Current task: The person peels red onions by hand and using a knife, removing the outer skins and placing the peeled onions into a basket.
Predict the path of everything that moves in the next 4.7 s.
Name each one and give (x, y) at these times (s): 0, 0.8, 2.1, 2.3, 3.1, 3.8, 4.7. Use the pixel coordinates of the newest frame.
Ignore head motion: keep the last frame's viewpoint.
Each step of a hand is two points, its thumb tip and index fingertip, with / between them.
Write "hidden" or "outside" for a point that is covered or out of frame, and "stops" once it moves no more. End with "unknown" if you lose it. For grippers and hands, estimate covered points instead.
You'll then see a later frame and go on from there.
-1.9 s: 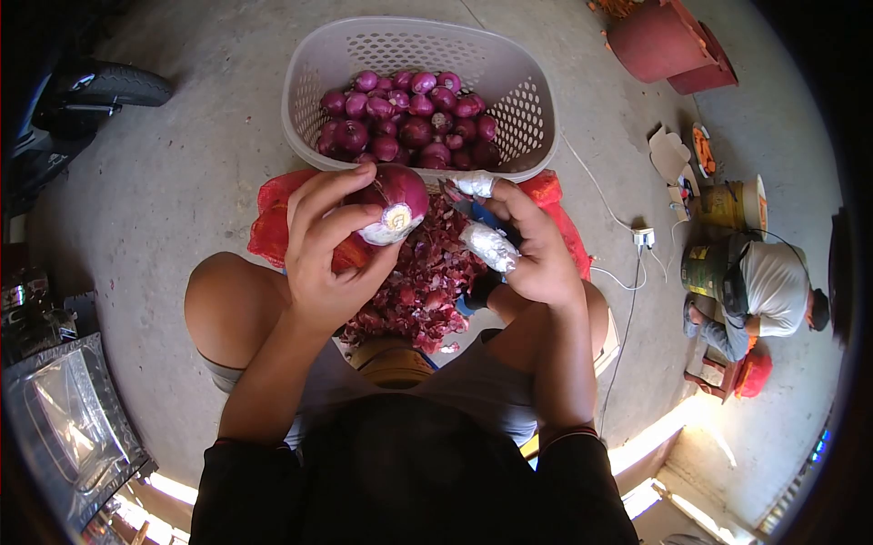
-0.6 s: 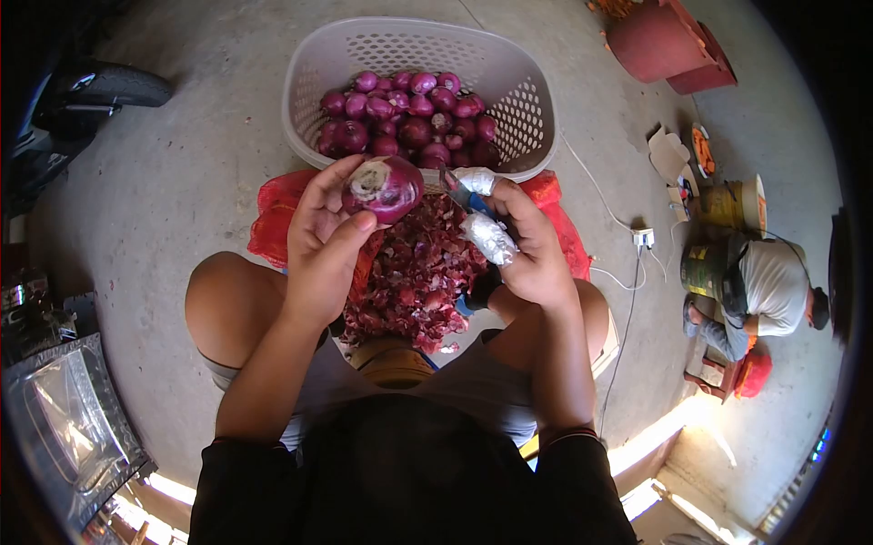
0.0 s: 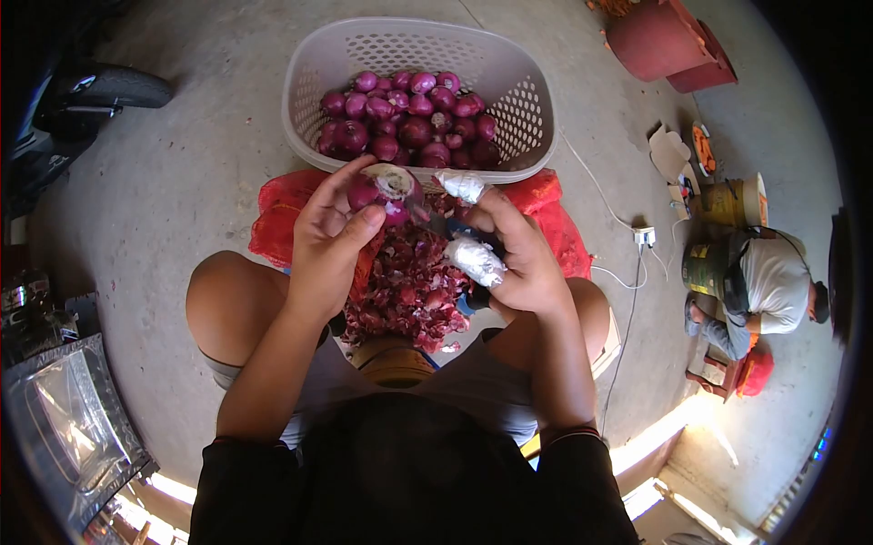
large red onion: (383, 195) (395, 221) (397, 259) (391, 261) (380, 269) (375, 259) (378, 255)
small blue-handled knife: (457, 228) (442, 246) (448, 241) (442, 252) (444, 248) (438, 248) (446, 249)
left hand: (381, 211)/(370, 159) (378, 220)/(396, 176) (351, 229)/(417, 234) (360, 226)/(416, 240) (335, 210)/(425, 279) (330, 206)/(415, 260) (345, 201)/(411, 239)
right hand: (469, 266)/(460, 193) (461, 276)/(440, 216) (430, 264)/(420, 212) (435, 280)/(420, 212) (428, 275)/(414, 223) (435, 277)/(417, 220) (445, 283)/(435, 208)

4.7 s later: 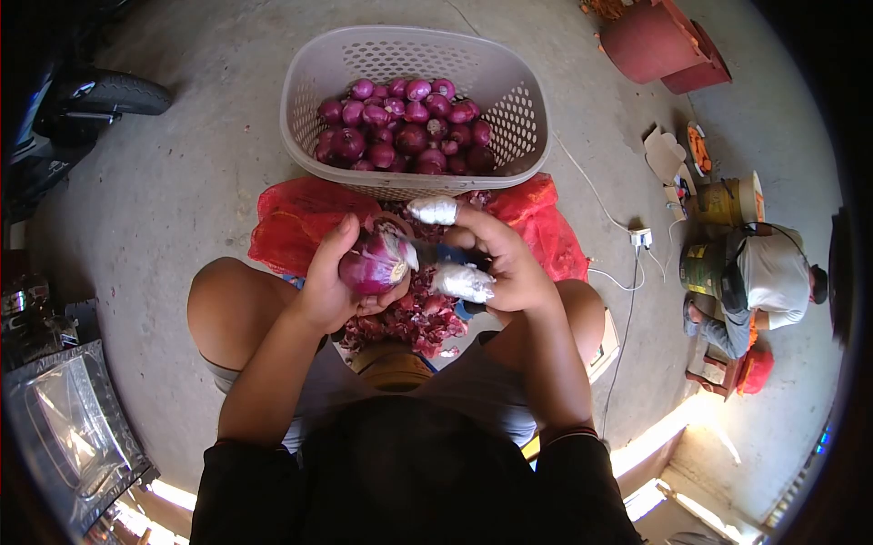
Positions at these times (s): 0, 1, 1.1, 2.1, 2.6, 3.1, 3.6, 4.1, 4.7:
large red onion: (375, 259) (372, 264) (369, 262) (365, 271) (373, 285) (372, 285) (366, 282) (382, 285) (364, 180)
small blue-handled knife: (441, 252) (446, 257) (446, 261) (430, 240) (459, 201) (439, 272) (435, 259) (473, 210) (453, 240)
left hand: (343, 207)/(407, 243) (345, 210)/(405, 250) (341, 208)/(401, 245) (334, 212)/(400, 278) (344, 229)/(411, 282) (340, 225)/(414, 286) (335, 219)/(403, 288) (369, 249)/(418, 272) (369, 169)/(364, 153)
right hand: (440, 285)/(430, 213) (451, 289)/(423, 221) (454, 288)/(426, 221) (418, 267)/(401, 222) (454, 232)/(448, 179) (439, 300)/(413, 239) (434, 287)/(406, 239) (456, 230)/(453, 182) (451, 258)/(453, 221)

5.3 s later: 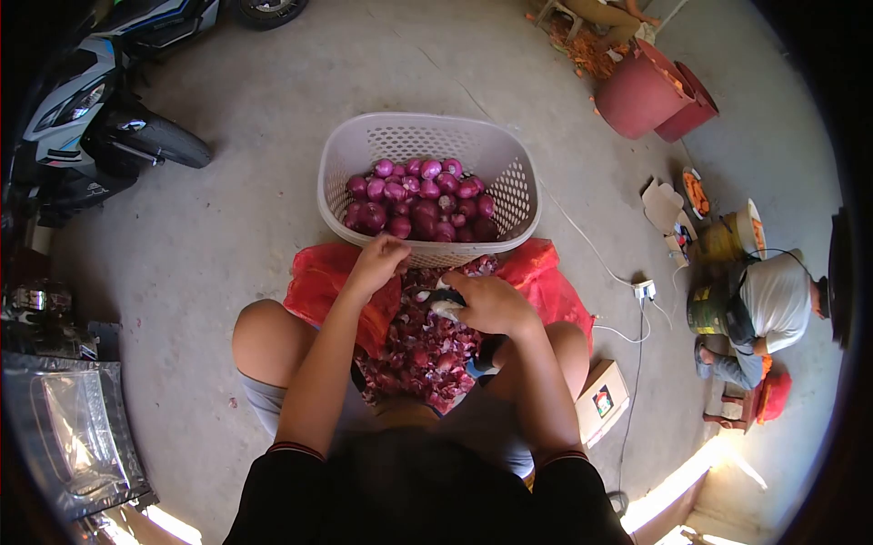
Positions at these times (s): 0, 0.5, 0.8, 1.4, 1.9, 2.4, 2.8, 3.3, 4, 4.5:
red onion: hidden hidden hidden hidden hidden hidden hidden hidden (433, 306) (431, 255)
small blue-handled knife: (442, 294) (440, 296) (441, 299) (438, 299) (434, 300) (432, 302) (431, 299) (432, 294) (457, 264) (465, 263)
red mesh sack: (327, 286) (342, 287) (345, 287) (353, 293) (351, 294) (354, 293) (354, 291) (352, 294) (345, 288) (345, 288)
left hand: (407, 246)/(405, 246) (342, 296)/(333, 279) (335, 278)/(314, 255) (346, 305)/(341, 307) (344, 297)/(335, 290) (367, 311)/(361, 307) (377, 307)/(370, 294) (383, 334)/(376, 323) (439, 307)/(444, 276) (417, 240)/(439, 234)
right hand: (454, 309)/(444, 279) (448, 310)/(443, 281) (447, 311)/(445, 287) (445, 314)/(441, 283) (437, 313)/(441, 289) (432, 316)/(435, 289) (430, 314)/(435, 287) (435, 306)/(431, 279) (466, 282)/(465, 252) (475, 285)/(477, 240)

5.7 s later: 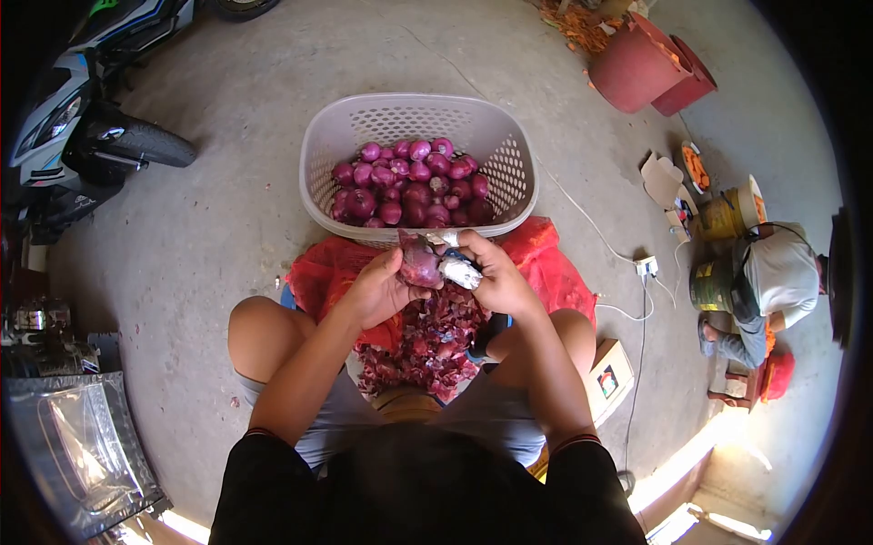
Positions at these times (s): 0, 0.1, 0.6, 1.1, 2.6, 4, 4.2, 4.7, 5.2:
red onion: (419, 262) (419, 262) (419, 256) (420, 267) (396, 270) (408, 259) (408, 259) (409, 256) (394, 239)
small blue-handled knife: (453, 253) (452, 254) (453, 252) (461, 253) (446, 261) (446, 266) (445, 264) (460, 246) (468, 268)
left hand: (393, 247)/(431, 247) (393, 244)/(432, 247) (395, 242)/(411, 226) (412, 268)/(432, 242) (396, 273)/(399, 235) (404, 276)/(408, 226) (398, 273)/(409, 228) (395, 272)/(410, 221) (388, 249)/(392, 211)
right hand: (456, 273)/(440, 243) (456, 276)/(437, 240) (449, 279)/(439, 240) (459, 266)/(447, 238) (441, 277)/(439, 238) (441, 284)/(429, 244) (437, 283)/(429, 247) (449, 269)/(444, 233) (469, 298)/(459, 253)

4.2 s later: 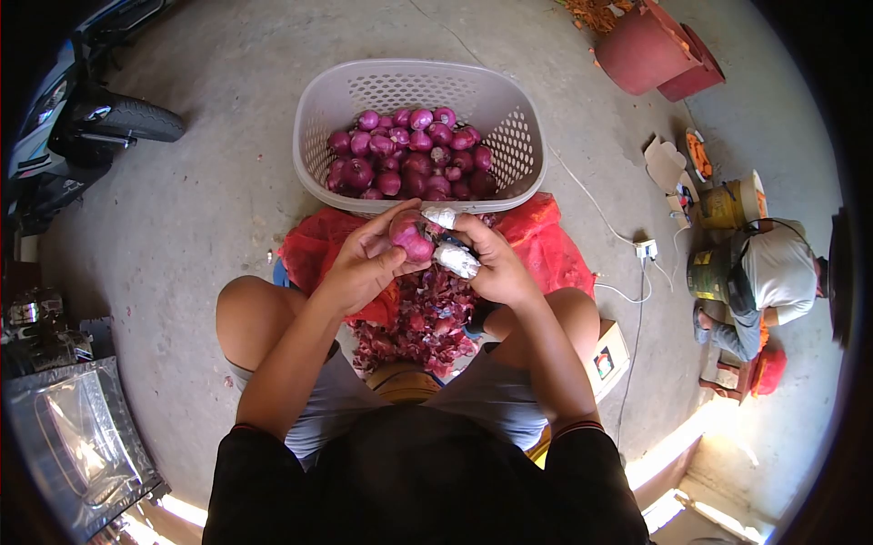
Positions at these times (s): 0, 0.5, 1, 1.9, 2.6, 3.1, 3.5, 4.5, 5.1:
red onion: (413, 236) (416, 233) (398, 213) (396, 218) (396, 214) (405, 213) (406, 219) (396, 229) (416, 230)
small blue-handled knife: (452, 241) (469, 223) (476, 246) (446, 235) (442, 234) (455, 217) (460, 220) (475, 223) (463, 229)
left hand: (403, 252)/(414, 202) (400, 251)/(416, 194) (392, 225)/(396, 183) (394, 228)/(397, 190) (407, 232)/(393, 182) (414, 237)/(393, 180) (412, 240)/(399, 187) (369, 229)/(409, 193) (391, 223)/(409, 198)
right hand: (442, 262)/(436, 222) (457, 247)/(452, 208) (477, 279)/(466, 229) (443, 255)/(433, 214) (447, 260)/(437, 215) (453, 239)/(445, 198) (459, 245)/(461, 188) (473, 244)/(469, 189) (452, 249)/(443, 205)

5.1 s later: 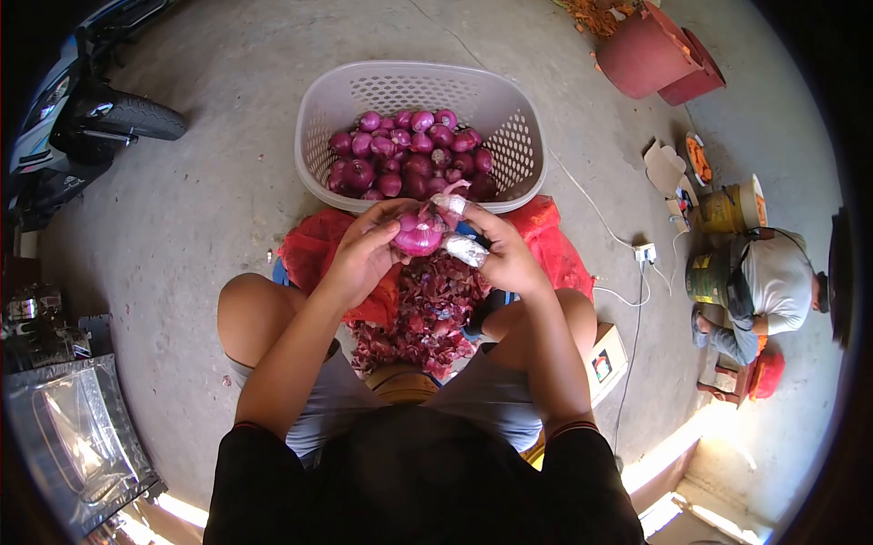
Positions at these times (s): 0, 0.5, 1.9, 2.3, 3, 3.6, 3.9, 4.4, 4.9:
red onion: (417, 230) (405, 221) stops
small blue-handled knife: (464, 230) (471, 215) (446, 229) (444, 234) (450, 233) (445, 232) (451, 224) (445, 231) (450, 225)
left hand: (392, 223)/(410, 199) (391, 229)/(403, 186) (404, 225)/(399, 194) (402, 225)/(393, 191) stops
right hand: (453, 250)/(444, 206) (456, 235)/(455, 191) (451, 255)/(443, 209) (451, 257)/(440, 213) (450, 258)/(440, 213) (451, 258)/(437, 215) (451, 250)/(440, 210) (451, 258)/(438, 216) (452, 250)/(441, 208)

